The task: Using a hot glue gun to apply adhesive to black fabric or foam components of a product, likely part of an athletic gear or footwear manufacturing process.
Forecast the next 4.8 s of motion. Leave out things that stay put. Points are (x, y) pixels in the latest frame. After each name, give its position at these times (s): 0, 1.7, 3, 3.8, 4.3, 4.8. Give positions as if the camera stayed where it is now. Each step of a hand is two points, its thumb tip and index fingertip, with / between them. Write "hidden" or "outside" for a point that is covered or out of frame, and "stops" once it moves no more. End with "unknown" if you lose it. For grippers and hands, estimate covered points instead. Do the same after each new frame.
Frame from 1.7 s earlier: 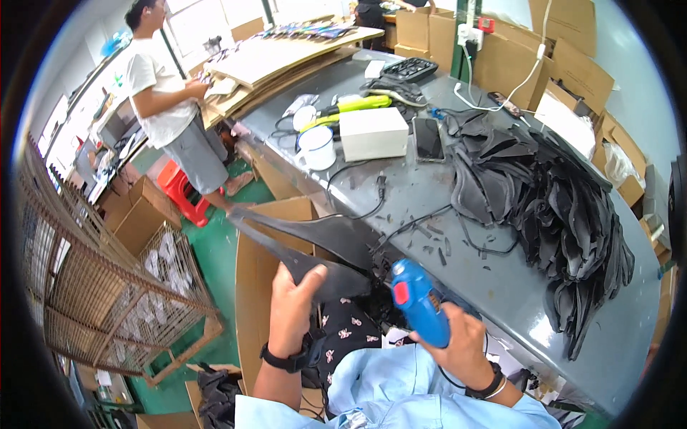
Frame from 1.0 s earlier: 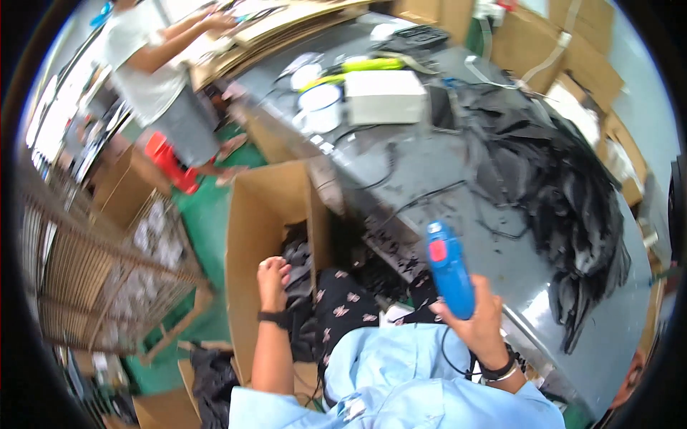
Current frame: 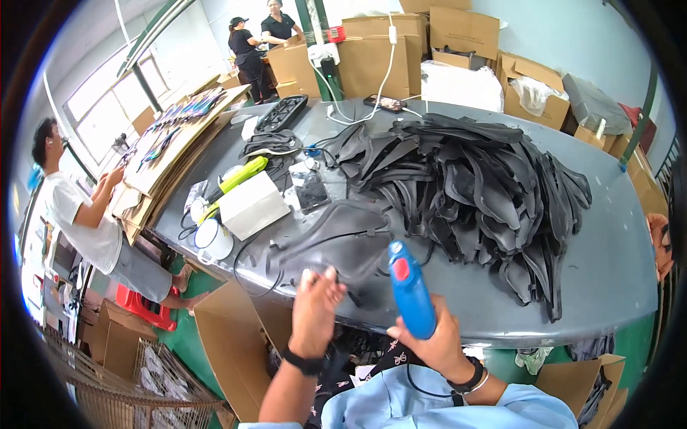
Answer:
blue electric cutter with red button: (411, 292) (327, 371) (328, 311) (323, 374) (329, 372) (331, 375)
black forked foam piece: (338, 242) (212, 363) (238, 399) (166, 415) (160, 407) (162, 415)
left hand: (333, 273)/(325, 279) (263, 359)/(256, 345) (272, 378)/(294, 339) (217, 393)/(220, 351) (215, 372)/(222, 347) (221, 380)/(209, 357)
right hand: (386, 334)/(414, 301) (341, 400)/(348, 368) (326, 369)/(340, 320) (336, 408)/(343, 372) (355, 394)/(347, 367) (354, 397)/(346, 371)

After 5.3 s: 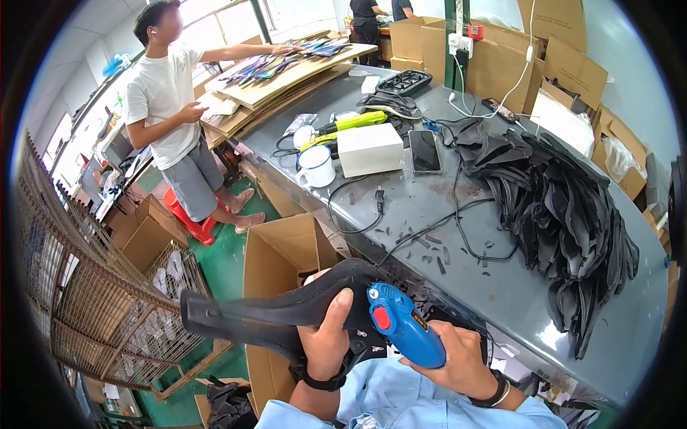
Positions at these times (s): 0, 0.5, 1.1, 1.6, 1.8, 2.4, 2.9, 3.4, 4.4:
blue electric cutter with red button: (406, 325) (400, 331) (405, 327) (394, 340) (407, 315) (400, 325) (396, 335) (387, 342) (394, 328)
black forked foam piece: (290, 311) (303, 248) (327, 310) (321, 299) (314, 311) (301, 327) (256, 302) (278, 295) (326, 314)
left hand: (345, 292)/(334, 270) (362, 301)/(369, 282) (395, 326)/(401, 304) (307, 274)/(322, 254) (319, 282)/(312, 268) (340, 295)/(337, 276) (338, 309)/(343, 296) (367, 316)/(373, 299) (332, 299)/(315, 279)
right hand: (404, 364)/(426, 328) (404, 365)/(422, 333) (401, 373)/(422, 327) (402, 376)/(409, 335) (407, 355)/(428, 319) (409, 359)/(423, 325) (417, 363)/(420, 333) (406, 372)/(411, 339) (397, 366)/(416, 332)

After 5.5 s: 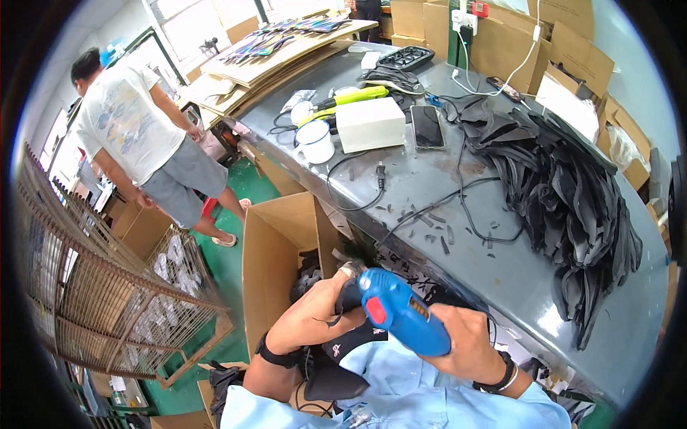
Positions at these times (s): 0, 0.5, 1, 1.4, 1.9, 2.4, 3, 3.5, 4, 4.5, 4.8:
blue electric cutter with red button: (405, 312) (452, 236) (415, 294) (414, 297) (407, 303) (432, 289) (462, 267) (470, 284) (496, 286) (522, 234) (477, 262)
black forked foam piece: (335, 349) (398, 306) (313, 267) (311, 271) (298, 266) (312, 254) hidden hidden hidden hidden hidden
black forked foam piece: hidden hidden hidden hidden hidden hidden hidden (497, 123) (505, 137) (456, 252) (414, 249)
left hand: (365, 315)/(377, 289) (414, 347)/(414, 283) (306, 285)/(311, 259) (322, 285)/(323, 261) (326, 274)/(322, 251) (313, 263)/(309, 253) (293, 306)/(297, 306) (447, 147)/(448, 151) (481, 164)/(479, 163) (429, 337)/(438, 321) (358, 252)/(406, 244)
right hand: (414, 347)/(427, 309) (429, 287)/(455, 249) (411, 328)/(436, 297) (405, 335)/(437, 301) (418, 333)/(433, 303) (417, 327)/(452, 293) (446, 304)/(470, 277) (450, 321)/(478, 293) (474, 318)/(499, 298) (497, 264)/(515, 253) (452, 308)/(482, 281)

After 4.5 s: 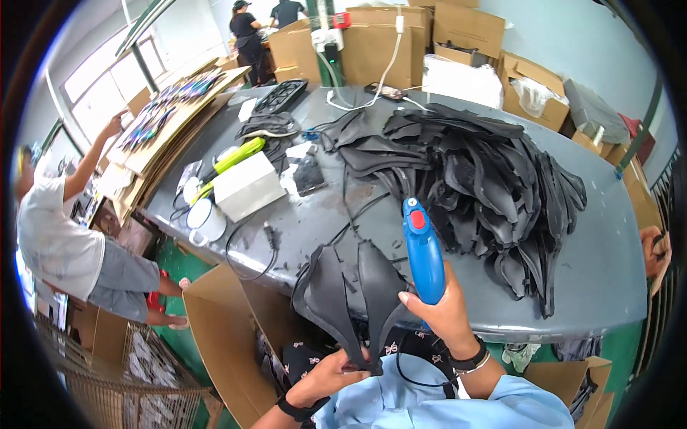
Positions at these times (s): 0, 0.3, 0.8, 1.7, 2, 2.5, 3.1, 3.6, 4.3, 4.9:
blue electric cutter with red button: (423, 251) (380, 299) (333, 353) (344, 272) (344, 286) (327, 354) (329, 352) (331, 354) (331, 354) (327, 364)
black forked foam piece: (352, 298) (291, 321) (262, 312) (299, 372) (260, 369) (206, 388) (189, 377) (193, 369) (194, 363) (227, 337)
left hand: (369, 373)/(373, 356) (258, 329)/(301, 306) (271, 379)/(283, 314) (362, 387)/(373, 376) (276, 358)/(292, 320) (229, 376)/(221, 329) (225, 354)/(227, 321) (234, 345)/(223, 319) (259, 338)/(252, 320) (294, 334)/(288, 315)
right hand: (404, 292)/(422, 272) (368, 350)/(394, 312) (339, 392)/(356, 353) (341, 339)/(352, 287) (331, 355)/(355, 306) (335, 393)/(348, 355) (347, 385)/(354, 353) (354, 381)/(351, 352) (354, 384)/(352, 354) (349, 396)/(344, 364)

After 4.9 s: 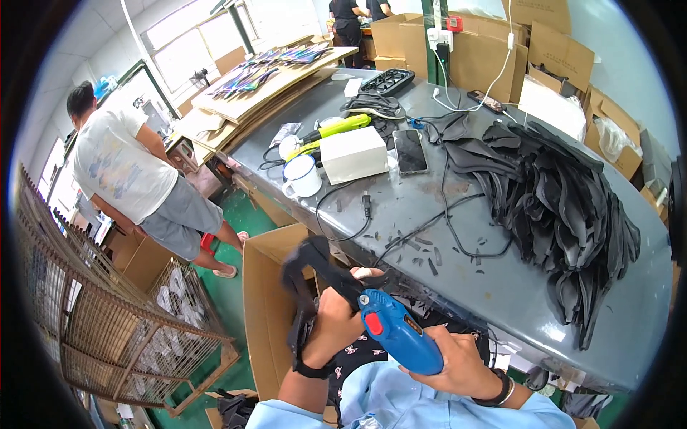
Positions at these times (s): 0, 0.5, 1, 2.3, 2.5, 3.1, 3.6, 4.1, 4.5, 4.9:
blue electric cutter with red button: (399, 331) (403, 330) (396, 342) (398, 341) (395, 345) (401, 330) (399, 330) (395, 329) (395, 329) (389, 339)
black forked foam piece: (317, 281) (332, 313) (319, 313) (252, 306) (263, 312) (306, 294) (327, 312) (330, 318) (328, 320) (338, 312)
left hand: (375, 297)/(376, 276) (400, 322)/(398, 301) (312, 276)/(311, 256) (345, 317)/(353, 302) (353, 325)/(364, 305) (305, 269)/(292, 244) (327, 289)/(308, 270) (342, 299)/(323, 278) (346, 299)/(341, 280) (355, 316)/(365, 295)
right hand: (408, 369)/(418, 335) (407, 371)/(424, 331) (407, 377)/(420, 342) (422, 366)/(424, 339) (419, 372)/(419, 341) (418, 359)/(424, 331) (403, 366)/(422, 335) (405, 362)/(416, 331) (411, 361)/(420, 331) (407, 371)/(415, 340)

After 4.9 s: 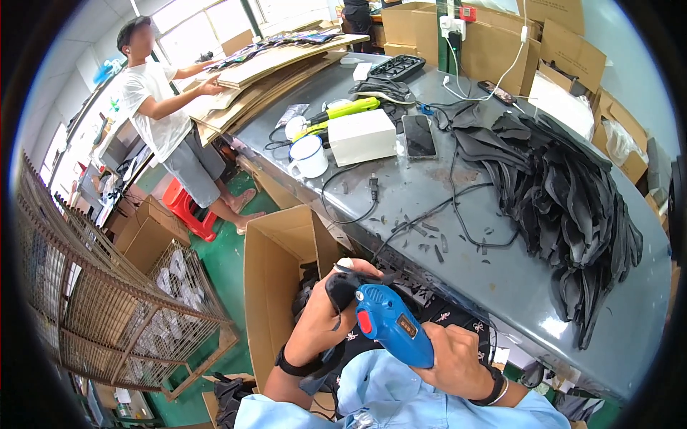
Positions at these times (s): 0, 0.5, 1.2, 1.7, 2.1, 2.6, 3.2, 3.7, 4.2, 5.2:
blue electric cutter with red button: (394, 325) (429, 274) (420, 283) (408, 263) (405, 285) (415, 321) (623, 281) (537, 297) (494, 307) (517, 266)
black forked foam piece: (343, 295) (377, 352) (317, 254) (319, 228) (292, 223) (311, 250) (277, 282) hidden hidden hidden
black forked foam piece: (486, 147) (486, 147) (486, 147) (486, 147) (486, 147) (486, 147) (486, 147) (486, 147) (485, 144) (497, 209)
left hand: (361, 299)/(372, 278) (415, 343)/(429, 311) (323, 269)/(326, 243) (332, 241)/(334, 223) (297, 232)/(310, 218) (353, 281)/(364, 261) (276, 280)/(278, 278) (309, 243)/(312, 238) (496, 162)/(499, 155) (493, 189)/(482, 180)
right hand: (410, 359)/(420, 327) (422, 324)/(445, 284) (409, 322)/(439, 291) (400, 299)/(429, 269) (413, 318)/(426, 286) (426, 352)/(439, 324) (602, 314)/(628, 293) (502, 331)/(527, 310) (473, 336)/(493, 325) (493, 298)/(527, 282)

